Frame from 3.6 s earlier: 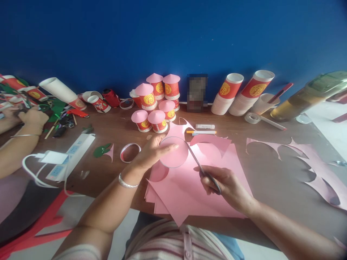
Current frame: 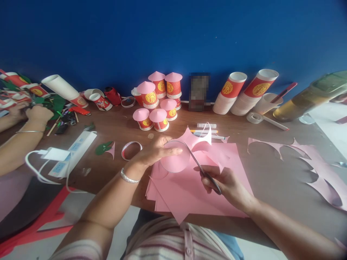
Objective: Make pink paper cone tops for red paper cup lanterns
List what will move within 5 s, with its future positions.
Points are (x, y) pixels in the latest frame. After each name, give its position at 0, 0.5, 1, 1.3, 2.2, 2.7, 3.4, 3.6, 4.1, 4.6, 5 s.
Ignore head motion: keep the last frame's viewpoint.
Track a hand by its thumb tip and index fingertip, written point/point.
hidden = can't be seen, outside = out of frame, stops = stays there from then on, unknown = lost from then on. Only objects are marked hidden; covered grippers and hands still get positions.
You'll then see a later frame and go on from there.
pink paper circle: (176, 157) (176, 158) (176, 157) (176, 156) (175, 152) (175, 151) (176, 153) (176, 154) (175, 152) stops
small pointed pink paper offcut: (194, 138) (195, 140) (196, 139) (196, 139) (199, 142) (202, 149) (203, 150) (203, 150) (203, 149) (199, 138) (203, 151)
left hand: (184, 150)/(183, 152) (182, 153)/(183, 150) (183, 152)/(178, 155) (183, 152)/(175, 154) (182, 148)/(181, 149) (182, 146)/(182, 146) (183, 149)/(182, 150) (182, 150)/(180, 152) (182, 148)/(183, 145) (180, 144)/(178, 143) (188, 107)/(200, 95)
right hand: (200, 178)/(193, 173) (200, 178)/(193, 173) (201, 176)/(192, 172) (202, 176)/(200, 184) (201, 175)/(200, 186) (200, 177)/(193, 171) (200, 176)/(193, 171) (201, 177)/(193, 171) (200, 177)/(194, 171) (200, 175)/(195, 171) (208, 174)/(201, 175)

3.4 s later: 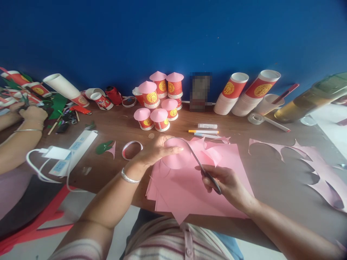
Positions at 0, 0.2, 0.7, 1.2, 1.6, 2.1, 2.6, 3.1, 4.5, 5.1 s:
black-handled scissors: (203, 170) (203, 171) (204, 170) (201, 170) (199, 169) (203, 167) (203, 166) (205, 165) (226, 148) (215, 158)
pink paper circle: (177, 153) (177, 154) (176, 152) (175, 148) (174, 150) (174, 150) (174, 150) (174, 150) (193, 170) (191, 157)
small pointed pink paper offcut: (204, 150) (204, 150) (203, 150) (199, 138) (203, 152) (203, 152) (203, 152) (203, 152) (210, 155) (207, 159)
left hand: (184, 149)/(183, 150) (183, 150)/(181, 152) (183, 148)/(184, 145) (181, 144)/(179, 144) (189, 107)/(202, 95) (190, 102)/(202, 96) (190, 100)/(203, 94) (163, 144)/(160, 138) (203, 162)/(205, 146) (200, 164)/(203, 149)
right hand: (201, 177)/(194, 171) (202, 177)/(194, 172) (201, 177)/(194, 171) (201, 175)/(195, 171) (209, 175)/(201, 176) (210, 174)/(202, 174) (211, 173)/(203, 174) (208, 172)/(200, 170) (225, 160)/(214, 149) (209, 161)/(210, 154)

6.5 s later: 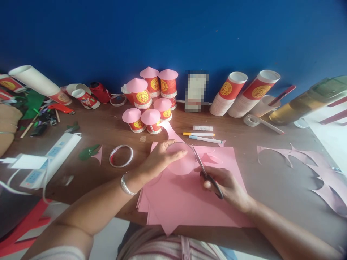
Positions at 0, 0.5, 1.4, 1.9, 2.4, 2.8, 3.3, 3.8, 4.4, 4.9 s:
black-handled scissors: (205, 173) (203, 172) (203, 173) (204, 173) (204, 174) (204, 174) (205, 174) (205, 174) (211, 173) (203, 165)
pink paper circle: (181, 159) (183, 163) (182, 163) (182, 163) (180, 162) (180, 162) (179, 161) (179, 160) (178, 153) (172, 139)
left hand: (188, 150)/(185, 149) (192, 156)/(191, 155) (191, 156)/(190, 156) (190, 156)/(189, 156) (190, 157)/(187, 156) (189, 157)/(185, 156) (189, 156)/(185, 157) (188, 156)/(184, 157) (185, 147)/(182, 146) (173, 135)/(173, 133)
right hand: (201, 182)/(195, 177) (197, 180)/(203, 182) (200, 180)/(195, 177) (202, 181)/(194, 173) (203, 182)/(194, 174) (203, 181)/(194, 174) (202, 182)/(195, 177) (202, 181)/(194, 175) (207, 178)/(203, 170) (209, 167)/(203, 159)

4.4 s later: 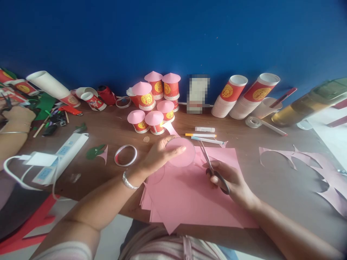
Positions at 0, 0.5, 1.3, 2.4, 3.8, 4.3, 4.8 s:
black-handled scissors: (212, 170) (205, 164) (219, 163) hidden (235, 161) stops
pink paper circle: (181, 152) (175, 138) (177, 139) (186, 147) (187, 147) (199, 138) (207, 133)
pink sheet with scalloped edge: (176, 188) (176, 188) (176, 188) (176, 188) (172, 192) (172, 188) (191, 193)
small pointed pink paper offcut: (214, 157) (214, 157) (214, 157) (229, 158) (244, 161) stops
left hand: (187, 146)/(184, 146) (176, 135)/(176, 134) (177, 136)/(175, 138) (181, 148)/(181, 150) (178, 148)/(186, 149) (171, 181)/(172, 168) (182, 174)/(176, 170)
right hand: (209, 177)/(204, 170) (211, 167)/(205, 159) (228, 164)/(223, 158) (198, 160)/(197, 157) (196, 151)/(195, 156) (206, 142)/(206, 146) (215, 138)/(215, 142)

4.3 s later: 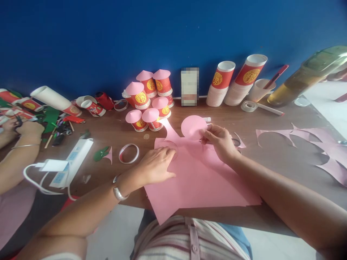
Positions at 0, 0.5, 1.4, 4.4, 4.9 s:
black-handled scissors: (228, 144) (228, 144) (228, 144) hidden (197, 169)
pink paper circle: (194, 128) (201, 121) (200, 134) (193, 141) (185, 145)
pink sheet with scalloped edge: (176, 178) (194, 180) (201, 181) (207, 173) (203, 177)
large pink paper scrap with cutouts: (327, 145) (327, 145) (327, 145) (285, 112) (284, 114)
left hand: (173, 172)/(172, 160) (182, 163)/(177, 160) (173, 150)/(178, 155) (166, 146)/(171, 146) (169, 147)/(171, 149)
right hand: (200, 130)/(202, 134) (207, 124)/(209, 129) (210, 130)/(213, 135) (266, 126)/(262, 129) (195, 163)/(197, 161)

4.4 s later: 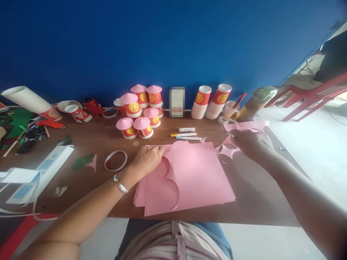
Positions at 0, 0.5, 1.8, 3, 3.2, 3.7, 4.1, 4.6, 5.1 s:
black-handled scissors: hidden (184, 174) (180, 175) (186, 168) (183, 167) (189, 157) (196, 150) (192, 146) (195, 151)
pink paper circle: (181, 148) (173, 152) (181, 141) (172, 140) (172, 140) (171, 138) (168, 137) stops
left hand: (155, 153)/(160, 153) (158, 154)/(160, 156) (181, 136)/(176, 136) (172, 141)/(168, 145) (172, 142)/(166, 145) (171, 139)/(165, 144) (168, 137)/(167, 140) (168, 136)/(165, 143) (168, 136)/(165, 143)
right hand: (235, 136)/(233, 138) (182, 168)/(183, 167) (167, 175)/(171, 173) (183, 152)/(186, 157) (192, 163)/(192, 167) (202, 160)/(196, 162) (202, 152)/(196, 149) (191, 150)/(188, 147) (191, 154)/(187, 153)

